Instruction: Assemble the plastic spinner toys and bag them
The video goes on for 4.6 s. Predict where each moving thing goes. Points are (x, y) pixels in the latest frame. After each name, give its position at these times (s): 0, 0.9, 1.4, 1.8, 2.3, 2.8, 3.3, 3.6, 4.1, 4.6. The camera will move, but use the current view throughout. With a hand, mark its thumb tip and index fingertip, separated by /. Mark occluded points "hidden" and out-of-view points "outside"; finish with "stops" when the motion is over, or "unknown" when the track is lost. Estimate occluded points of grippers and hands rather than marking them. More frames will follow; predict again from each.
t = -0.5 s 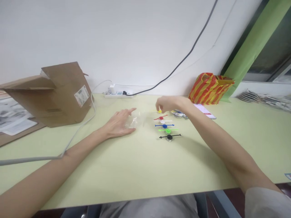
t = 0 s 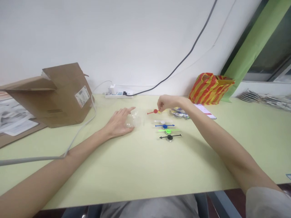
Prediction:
clear plastic bag: (135, 120) (130, 112) (134, 119) (133, 116) (131, 115) (135, 122) (138, 123) (137, 123) (133, 120) (131, 119)
yellow spinner arrow: (160, 112) (160, 112) (156, 105) (137, 106) (126, 119) (130, 125) hidden hidden hidden hidden
white spinner arrow: (163, 122) (163, 122) (163, 122) (163, 122) (163, 122) (163, 122) (162, 120) (152, 116) (133, 120) hidden
left hand: (133, 126)/(135, 108) (132, 118)/(127, 101) (133, 124)/(133, 104) (134, 122)/(130, 102) (135, 119)/(128, 101) (137, 126)/(135, 108) (139, 131)/(137, 110) (139, 131)/(137, 110) (138, 125)/(135, 105) (136, 123)/(133, 103)
right hand: (162, 112)/(161, 112) (155, 104)/(148, 105) (160, 106)/(161, 107) (147, 103)/(142, 108) (138, 108)/(137, 113) (167, 120)/(165, 120) (167, 123)/(168, 121) (160, 118)/(159, 118) (140, 119)/(138, 120) (138, 116)/(129, 118)

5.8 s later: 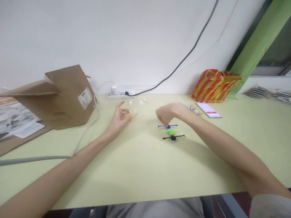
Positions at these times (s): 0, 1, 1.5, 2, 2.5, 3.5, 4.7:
clear plastic bag: (132, 109) (141, 123) (139, 126) (139, 122) (140, 121) (142, 114) (142, 116)
red spinner arrow: hidden (138, 119) (142, 122) hidden hidden (140, 113) hidden
yellow spinner arrow: (129, 115) hidden hidden hidden (136, 125) hidden hidden
white spinner arrow: (134, 116) (138, 110) (137, 117) hidden hidden hidden hidden
blue spinner arrow: (168, 127) (150, 115) (137, 123) (137, 120) (138, 120) (146, 116) (144, 118)
left hand: (134, 117)/(125, 102) (141, 132)/(139, 111) (140, 133)/(137, 111) (139, 126)/(137, 108) (140, 125)/(138, 108) (146, 118)/(142, 112) (141, 114)/(139, 112)
right hand: (169, 129)/(166, 125) (150, 121)/(150, 121) (146, 117)/(140, 120) (155, 119)/(152, 118) (151, 124)/(147, 120) (151, 122)/(153, 104) (174, 131)/(174, 128)

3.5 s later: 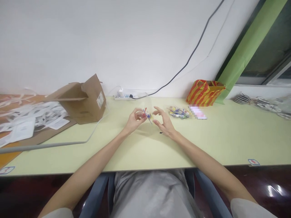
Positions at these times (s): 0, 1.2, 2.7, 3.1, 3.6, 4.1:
clear plastic bag: (146, 114) (145, 116) (149, 123) (149, 126) (150, 128) (149, 132)
yellow spinner arrow: hidden hidden (149, 132) (149, 136) (148, 139) (148, 141)
white spinner arrow: hidden hidden (144, 129) (144, 132) (144, 135) (143, 136)
blue spinner arrow: (149, 116) (147, 117) (149, 126) (150, 130) (149, 132) (149, 134)
green spinner arrow: hidden (167, 128) (165, 110) (163, 110) (160, 113) (156, 125)
left hand: (149, 118)/(146, 113) (145, 115)/(144, 113) (149, 123)/(151, 114) (150, 126)/(154, 117) (150, 128)/(155, 119) (151, 129)/(156, 121)
right hand: (152, 121)/(154, 108) (169, 128)/(169, 126) (169, 107)/(170, 111) (167, 108)/(166, 112) (164, 111)/(164, 114) (158, 121)/(159, 124)

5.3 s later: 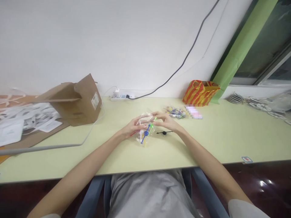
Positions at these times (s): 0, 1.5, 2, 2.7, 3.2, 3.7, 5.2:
clear plastic bag: (146, 129) (153, 125) (144, 118) (145, 123) (146, 124) (149, 130) (149, 134)
red spinner arrow: hidden hidden (139, 118) (138, 123) (138, 125) hidden hidden
white spinner arrow: (140, 136) (149, 129) (141, 121) hidden hidden hidden (143, 139)
blue spinner arrow: (146, 133) (154, 127) (146, 119) (148, 126) (149, 127) (150, 136) (151, 139)
green spinner arrow: (151, 126) (157, 124) (143, 117) (146, 122) (144, 122) (148, 129) (148, 131)
black spinner arrow: (164, 133) (164, 133) (164, 133) (158, 131) (163, 105) (159, 112) (152, 128)
left hand: (147, 127)/(150, 116) (149, 134)/(155, 126) (147, 124)/(148, 121) (148, 127)/(146, 125) (149, 130)/(150, 121) (149, 135)/(153, 125) (150, 136)/(155, 129)
right hand: (153, 124)/(150, 122) (158, 113)/(153, 111) (167, 135)/(167, 132) (163, 132)/(164, 132) (169, 106)/(167, 109) (166, 109)/(163, 111) (152, 122)/(153, 123)

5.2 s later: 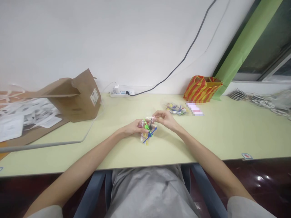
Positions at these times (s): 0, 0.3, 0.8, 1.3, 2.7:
clear plastic bag: (148, 130) (145, 121) (145, 120) (146, 128) (146, 132)
red spinner arrow: hidden hidden (138, 125) (139, 133) (141, 136)
white spinner arrow: (143, 136) (144, 129) (144, 132) (144, 134) (146, 137)
blue spinner arrow: (150, 135) (150, 127) (149, 123) (152, 133) (152, 134)
green spinner arrow: (147, 127) (144, 121) (144, 122) (146, 128) (147, 131)
black spinner arrow: (151, 124) (148, 119) (147, 118) (151, 127) (150, 130)
left hand: (149, 132)/(154, 125) (149, 126)/(149, 114) (145, 116)/(148, 116) (144, 115)/(147, 120) (148, 121)/(148, 119)
right hand: (151, 119)/(153, 120) (160, 108)/(158, 102) (153, 115)/(153, 117) (152, 114)/(152, 117) (149, 120)/(152, 123)

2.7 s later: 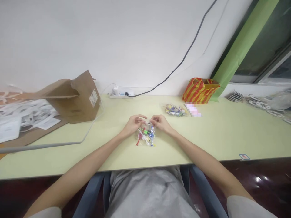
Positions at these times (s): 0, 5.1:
clear plastic bag: (145, 133) (158, 109)
red spinner arrow: (140, 137) (154, 111)
blue spinner arrow: (151, 135) (160, 108)
left hand: (148, 122)/(148, 120) (144, 128)/(151, 119)
right hand: (149, 121)/(151, 124) (161, 130)/(158, 130)

